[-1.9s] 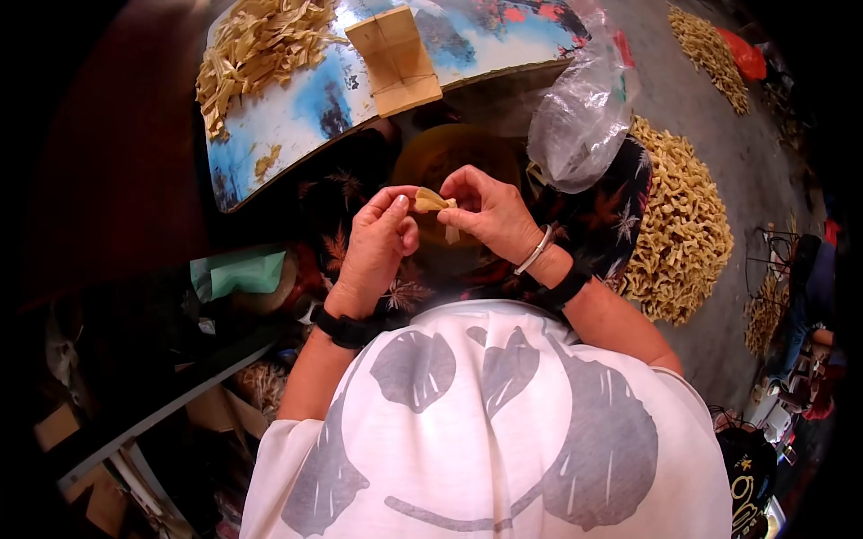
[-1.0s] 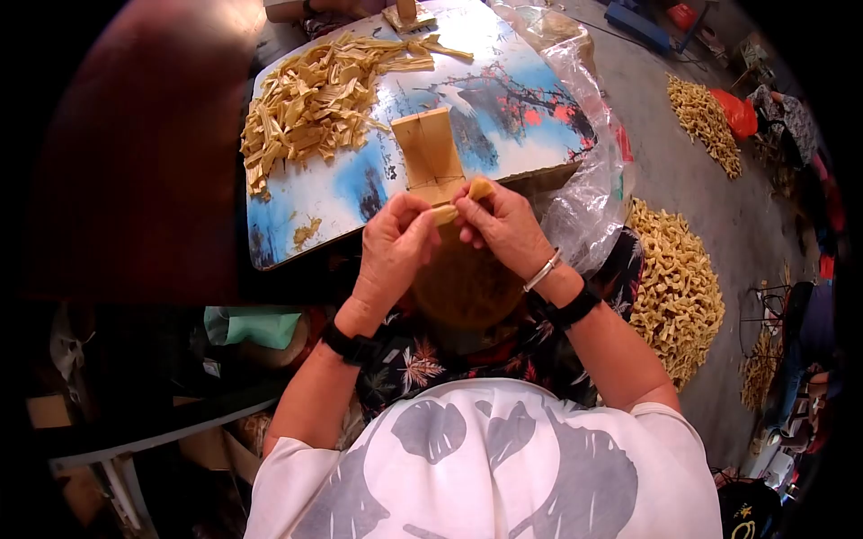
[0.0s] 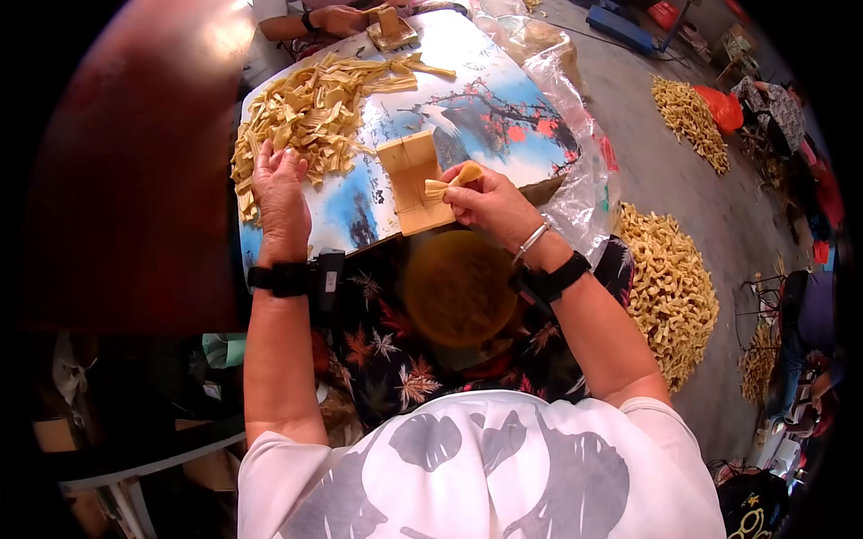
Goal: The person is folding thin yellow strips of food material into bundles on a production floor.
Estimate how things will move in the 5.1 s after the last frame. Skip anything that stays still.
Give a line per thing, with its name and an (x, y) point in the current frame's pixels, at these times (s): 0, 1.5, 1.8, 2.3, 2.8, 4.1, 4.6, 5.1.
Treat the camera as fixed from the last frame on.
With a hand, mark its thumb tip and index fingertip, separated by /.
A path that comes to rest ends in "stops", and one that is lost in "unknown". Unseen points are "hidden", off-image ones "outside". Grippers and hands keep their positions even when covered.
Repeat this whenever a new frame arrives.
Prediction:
short knotted yellow tofu-skin strip: (453, 183) (447, 309) (449, 316) hidden hidden hidden hidden hidden
long yellow tofu-skin strip: hidden hidden hidden hidden hidden (732, 364) (658, 163) (612, 292)
left hand: (295, 149)/(280, 136) (435, 303)/(439, 304) (448, 315)/(451, 310) (426, 310)/(428, 307) (431, 287)/(427, 278) (637, 377)/(649, 346) (746, 290)/(727, 321) (578, 297)/(595, 301)
right hand: (447, 189)/(441, 182) (454, 325)/(453, 327) (453, 322)/(454, 324) (491, 315)/(488, 305) (614, 355)/(613, 352) (790, 331)/(770, 294) (601, 340)/(603, 328) (678, 315)/(669, 313)

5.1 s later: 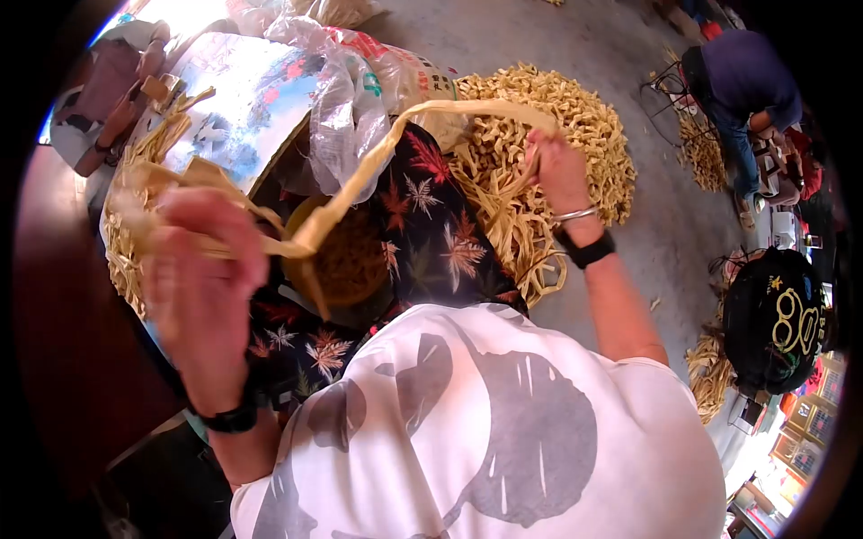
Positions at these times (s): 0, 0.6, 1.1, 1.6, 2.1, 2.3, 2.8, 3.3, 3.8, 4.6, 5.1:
long yellow tofu-skin strip: (371, 162) (240, 162) (317, 274) (431, 213) (322, 265) (330, 261) (326, 319) (317, 304) (308, 284) (314, 270) (311, 247)
left hand: (174, 228)/(213, 209) (276, 250)/(278, 245) (242, 266)/(248, 249) (344, 260)/(347, 250) (281, 252)/(315, 222) (256, 253)/(285, 234) (309, 281)/(311, 277) (292, 266)/(301, 260) (306, 258)/(321, 257) (311, 279)/(304, 258) (301, 260)/(293, 256)
right hand: (534, 135)/(526, 139) (81, 91)/(114, 95) (302, 190)/(300, 180) (493, 199)/(484, 190) (356, 278)/(342, 262) (388, 257)/(389, 251) (409, 319)/(392, 310) (464, 185)/(461, 158) (309, 311)/(298, 304) (308, 262)/(311, 271) (314, 239)/(312, 249)

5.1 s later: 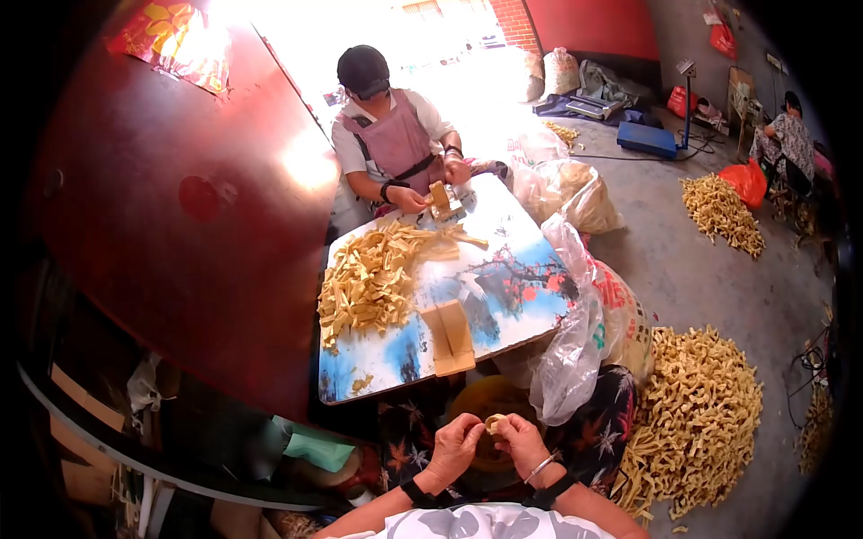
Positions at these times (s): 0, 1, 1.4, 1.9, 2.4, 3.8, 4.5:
long yellow tofu-skin strip: (494, 423) (461, 424) (467, 434) (460, 427) (463, 429) (431, 375) (467, 430)
left hand: (482, 427)/(479, 420) (464, 428)/(465, 418) (461, 434)/(466, 431) (456, 432)/(458, 430) (458, 436)/(462, 440) (431, 371)/(437, 370) (471, 439)/(474, 435)
right hand: (499, 420)/(492, 424) (472, 435)/(478, 432) (470, 421)/(473, 419) (447, 440)/(457, 428) (461, 424)/(466, 426) (466, 389)/(470, 380) (460, 455)/(463, 452)

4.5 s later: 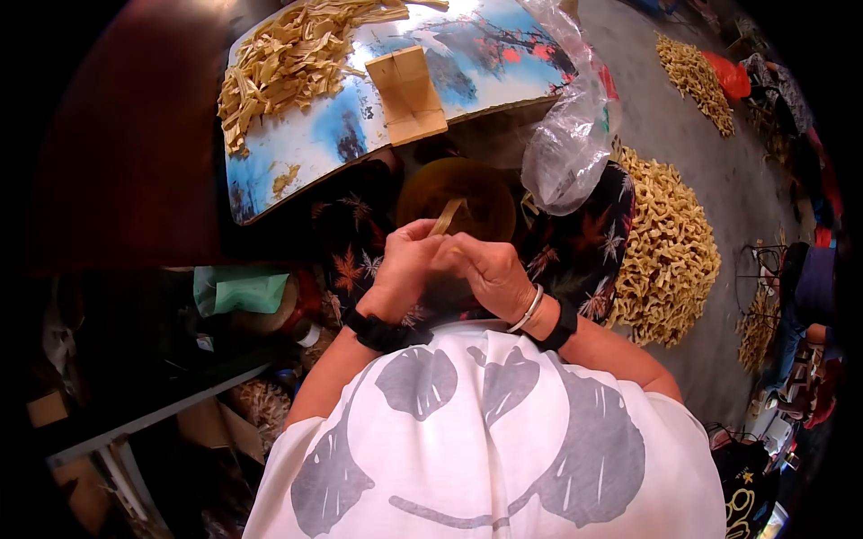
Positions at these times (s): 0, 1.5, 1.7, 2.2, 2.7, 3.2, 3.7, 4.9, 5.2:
long yellow tofu-skin strip: (445, 220) (423, 221) (420, 208) (452, 214) (426, 164) (379, 81) (414, 135) (442, 219) (438, 220)
left hand: (446, 233)/(449, 228) (404, 211)/(404, 209) (393, 197)/(394, 190) (444, 235)/(448, 237) (409, 175)/(419, 189) (379, 84)/(383, 94) (412, 148)/(418, 137) (432, 225)/(442, 200) (428, 217)/(432, 203)
right hand: (448, 256)/(449, 251) (447, 233)/(442, 235) (450, 227)/(450, 231) (444, 208)/(452, 196) (440, 138)/(445, 145) (423, 74)/(431, 74) (443, 154)/(443, 148) (443, 225)/(438, 230) (450, 213)/(436, 220)

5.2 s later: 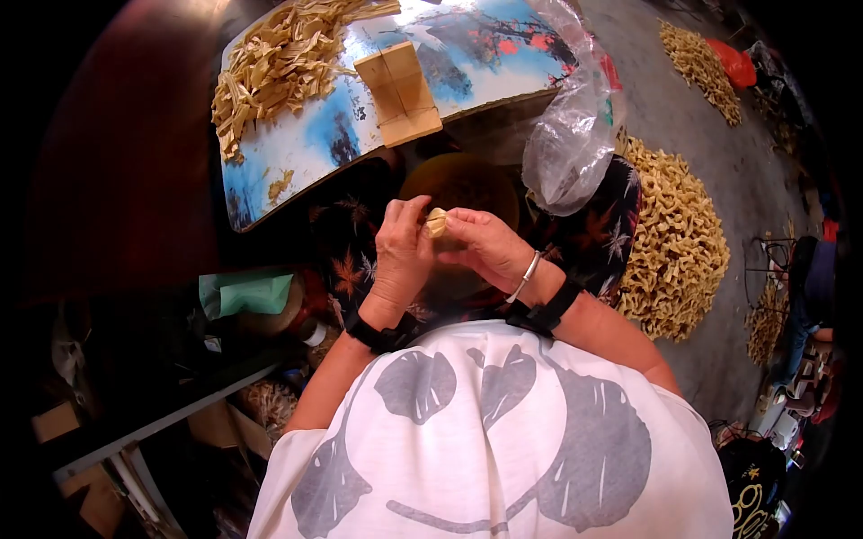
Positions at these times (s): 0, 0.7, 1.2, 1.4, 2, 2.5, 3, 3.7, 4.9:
long yellow tofu-skin strip: (436, 222) (421, 201) (437, 197) (452, 210) (415, 149) (357, 120) (435, 153) (450, 233) (427, 221)
left hand: (424, 220)/(428, 205) (384, 203)/(385, 203) (442, 218)/(454, 224) (450, 225)/(458, 228) (400, 166)/(409, 174) (356, 86)/(362, 96) (430, 171)/(433, 161) (426, 238)/(440, 220) (415, 218)/(415, 212)
right hand: (447, 215)/(433, 223) (476, 209)/(467, 194) (438, 211)/(446, 189) (445, 199)/(458, 190) (430, 118)/(432, 130) (414, 77)/(423, 74) (433, 158)/(430, 146) (449, 228)/(451, 224) (440, 221)/(429, 238)

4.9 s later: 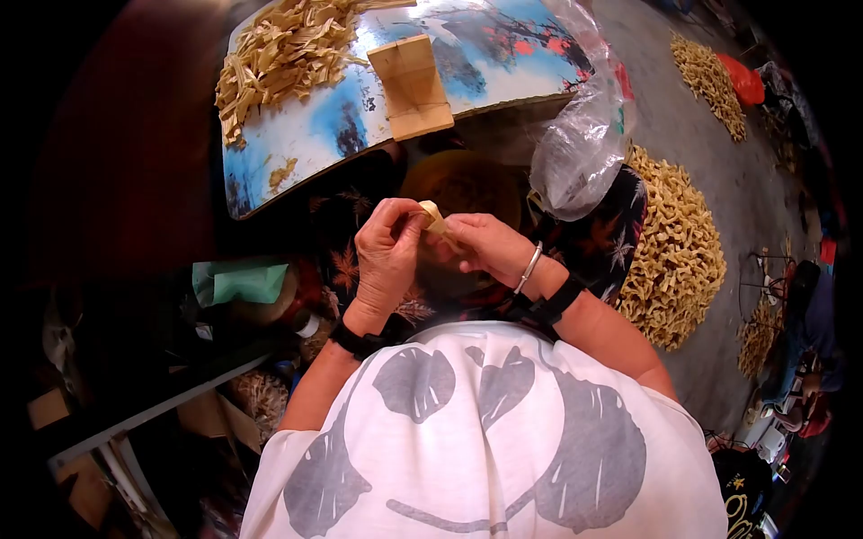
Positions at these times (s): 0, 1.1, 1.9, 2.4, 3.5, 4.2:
long yellow tofu-skin strip: (433, 218) (460, 205) (408, 80) (367, 83) (428, 235) (453, 236)
left hand: (420, 215)/(421, 209) (448, 222)/(453, 228) (385, 92)/(384, 99) (363, 85)/(378, 89) (431, 227)/(438, 221) (432, 234)/(439, 223)
right hand: (446, 219)/(433, 236) (462, 174)/(466, 184) (429, 63)/(436, 75) (441, 84)/(449, 84) (457, 245)/(451, 232) (471, 231)/(470, 221)

